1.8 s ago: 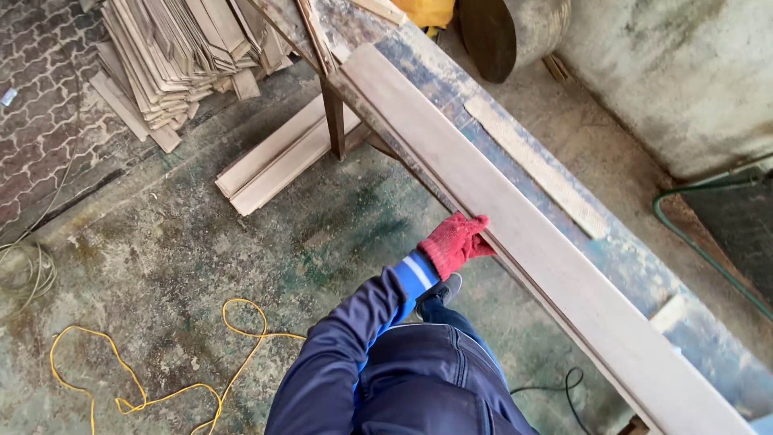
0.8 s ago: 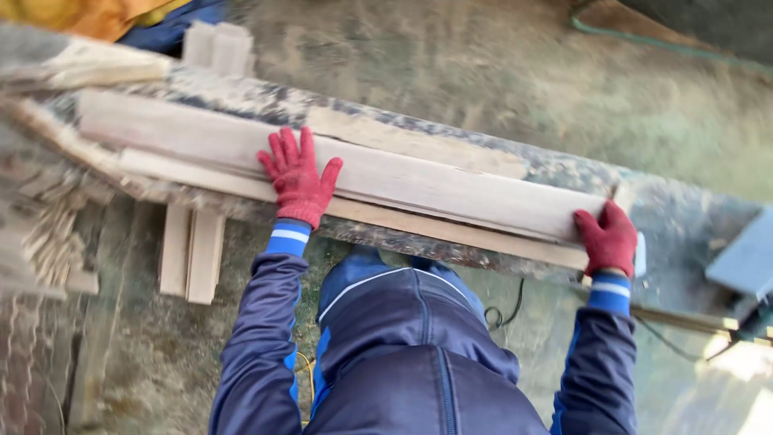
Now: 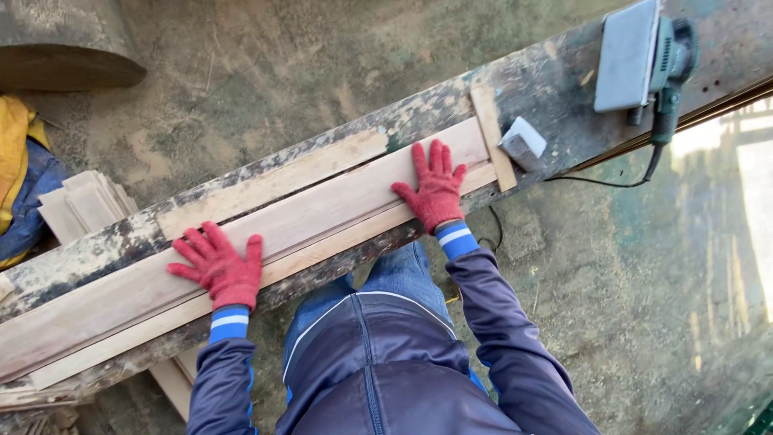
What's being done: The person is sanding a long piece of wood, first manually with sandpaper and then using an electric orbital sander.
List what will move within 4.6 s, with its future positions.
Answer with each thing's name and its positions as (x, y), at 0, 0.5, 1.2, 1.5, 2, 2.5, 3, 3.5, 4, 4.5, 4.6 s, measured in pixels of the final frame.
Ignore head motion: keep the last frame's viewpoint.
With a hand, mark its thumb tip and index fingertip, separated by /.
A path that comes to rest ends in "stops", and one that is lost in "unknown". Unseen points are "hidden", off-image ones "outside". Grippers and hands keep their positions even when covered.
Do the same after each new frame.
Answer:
long pale wooden plank: (236, 251) (212, 233) (236, 200) (265, 189) (204, 227) stops
teal electric orbital sander: (649, 63) (649, 63) (707, 95) (714, 114) (575, 161) (408, 218) (173, 270) (114, 266) (90, 261) (62, 273) (58, 275)
left hand: (258, 236)/(206, 224) (311, 221)/(255, 212) (397, 223)/(361, 189) (409, 218)/(371, 183) (389, 213)/(367, 195) (333, 330)/(320, 302) (230, 309)/(238, 267) (121, 266)/(149, 236) (104, 250)/(139, 220) (54, 248)/(147, 227) (50, 251)/(142, 230)
right hand: (390, 186)/(414, 144) (663, 145)/(692, 142) (693, 164)/(671, 148) (699, 176)/(681, 138) unknown

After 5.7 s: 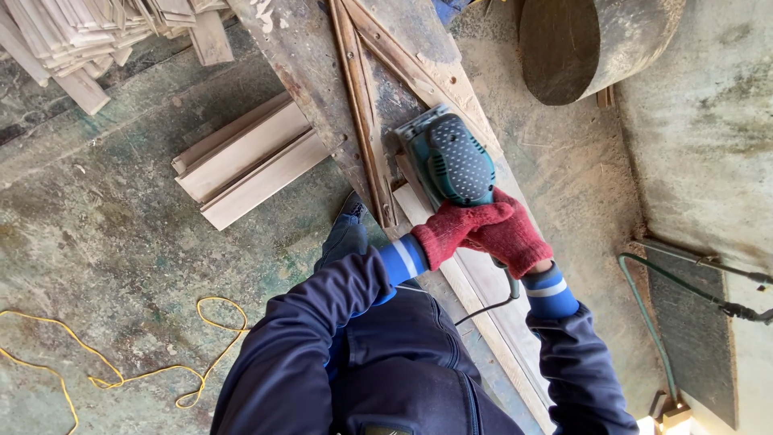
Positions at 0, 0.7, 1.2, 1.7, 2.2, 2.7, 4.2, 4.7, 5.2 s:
long pale wooden plank: (513, 320) (513, 320) (513, 320) (513, 320) (513, 320) (513, 320) (513, 320) (532, 323) (531, 318)
teal electric orbital sander: (449, 157) (474, 180) (533, 266) (517, 260) (473, 201) (466, 193) (484, 200) (516, 243) (560, 329)
left hand: (517, 209)/(485, 202) (531, 231)/(504, 225) (585, 327)/(551, 317) (569, 322)/(541, 308) (522, 261)/(503, 246) (521, 249)/(501, 236) (458, 231)/(446, 236) (440, 179)/(424, 180) (438, 179)/(418, 178)
right hand: (468, 211)/(466, 195) (480, 237)/(488, 223) (540, 323)/(546, 318) (528, 314)/(533, 301) (489, 254)/(491, 244) (487, 243)/(485, 233) (476, 261)/(491, 259) (495, 293)/(510, 296) (537, 373)/(542, 373)

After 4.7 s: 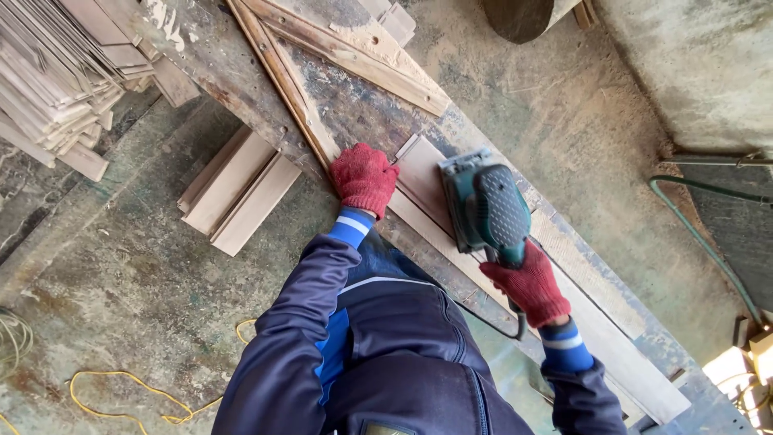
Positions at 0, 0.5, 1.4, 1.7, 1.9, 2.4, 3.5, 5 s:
long pale wooden plank: (537, 280) (540, 274) (540, 281) (538, 280) (536, 277) (533, 273) (523, 265) (512, 307)
teal electric orbital sander: (487, 208) (566, 279) (467, 229) (515, 260) (530, 280) (476, 223) (450, 207) (548, 417)
left hand: (395, 166)/(381, 171) (393, 166)/(374, 171) (386, 169)/(372, 169) (383, 168)/(369, 167) (391, 168)/(360, 168) (383, 172)/(369, 170) (385, 168)/(372, 170) (442, 248)/(472, 217)
right hand: (478, 265)/(495, 263) (552, 331)/(559, 329) (484, 285)/(503, 270) (525, 317)/(544, 306) (550, 343)/(556, 318) (491, 282)/(513, 267) (463, 265)/(484, 252) outside

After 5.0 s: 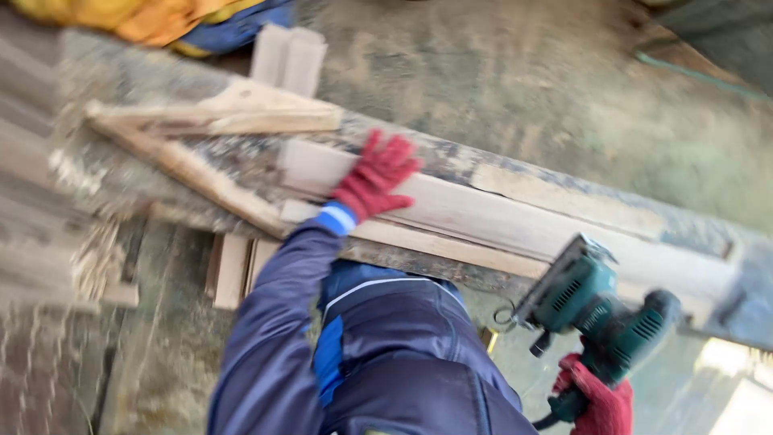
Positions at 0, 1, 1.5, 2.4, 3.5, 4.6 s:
long pale wooden plank: (501, 224) (452, 210) (444, 217) (455, 202) (435, 195) (470, 210)
teal electric orbital sander: (598, 314) (623, 346) (628, 320) (585, 295) (582, 314) (590, 272)
left hand: (410, 202)/(419, 158) (456, 210)/(447, 189) (451, 219)/(446, 184) (433, 207)/(430, 158) (436, 197)/(420, 166) (344, 155)/(290, 142)
right hand: (577, 370)/(587, 342) (600, 397)/(601, 377) (609, 380)/(607, 364) (581, 357)/(583, 349) (563, 371)/(567, 358) (583, 339)/(592, 325)

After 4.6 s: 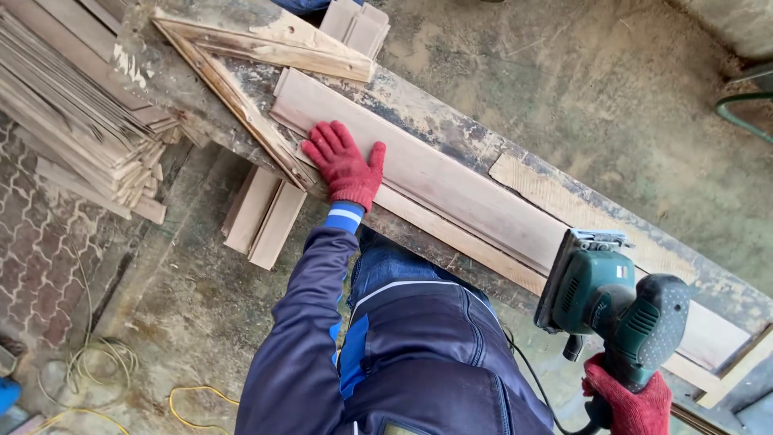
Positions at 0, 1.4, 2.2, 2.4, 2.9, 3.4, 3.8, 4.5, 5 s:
long pale wooden plank: (495, 220) (445, 183) (447, 181) (444, 180) (446, 178) (452, 179) (447, 183) (360, 200) (360, 200)
teal electric orbital sander: (610, 304) (531, 219) (418, 184) (380, 167) (481, 198) (575, 219) (503, 191) (313, 133) (299, 139)
left hand: (381, 144)/(333, 122) (298, 129)/(263, 106) (293, 141)/(286, 117) (293, 138)/(283, 116) (288, 136)/(279, 114) (287, 132)/(280, 113) (288, 140)/(280, 116) (376, 128)/(356, 115) (353, 133)/(329, 119)
right hand: (591, 371)/(602, 359) (566, 280)/(569, 246) (458, 238)/(452, 198) (422, 223)/(420, 182) (511, 258)/(519, 230) (589, 284)/(603, 272) (526, 251)/(540, 232) (395, 184)/(398, 159) (369, 191)/(390, 170)

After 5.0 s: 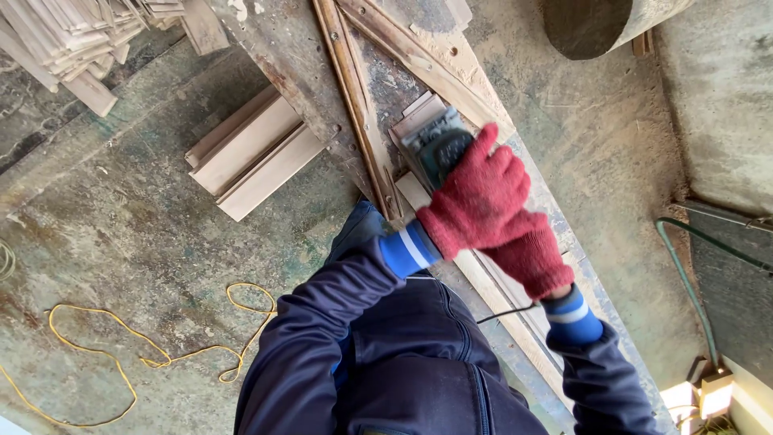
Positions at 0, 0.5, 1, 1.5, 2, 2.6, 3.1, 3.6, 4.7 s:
long pale wooden plank: (507, 278) (507, 278) (507, 278) (592, 333) (588, 329) stops
teal electric orbital sander: (444, 151) (449, 138) (527, 215) (540, 247) (558, 298) (601, 383) (550, 311) (548, 304) (561, 307)
left hand: (551, 215)/(518, 175) (555, 199)/(523, 161) (618, 293)/(595, 258) (453, 209)/(464, 194) (454, 214)/(471, 199) (450, 216)/(462, 199) (450, 217)/(466, 202) (447, 213)/(463, 199) (447, 211)/(463, 198)
right hand: (471, 233)/(491, 220) (467, 216)/(489, 200) (534, 286)/(544, 277) (534, 305)/(556, 298) (543, 348)/(563, 348) (575, 429)/(584, 428) (542, 363)/(559, 358) (538, 358)/(555, 352) (541, 356)/(559, 355)

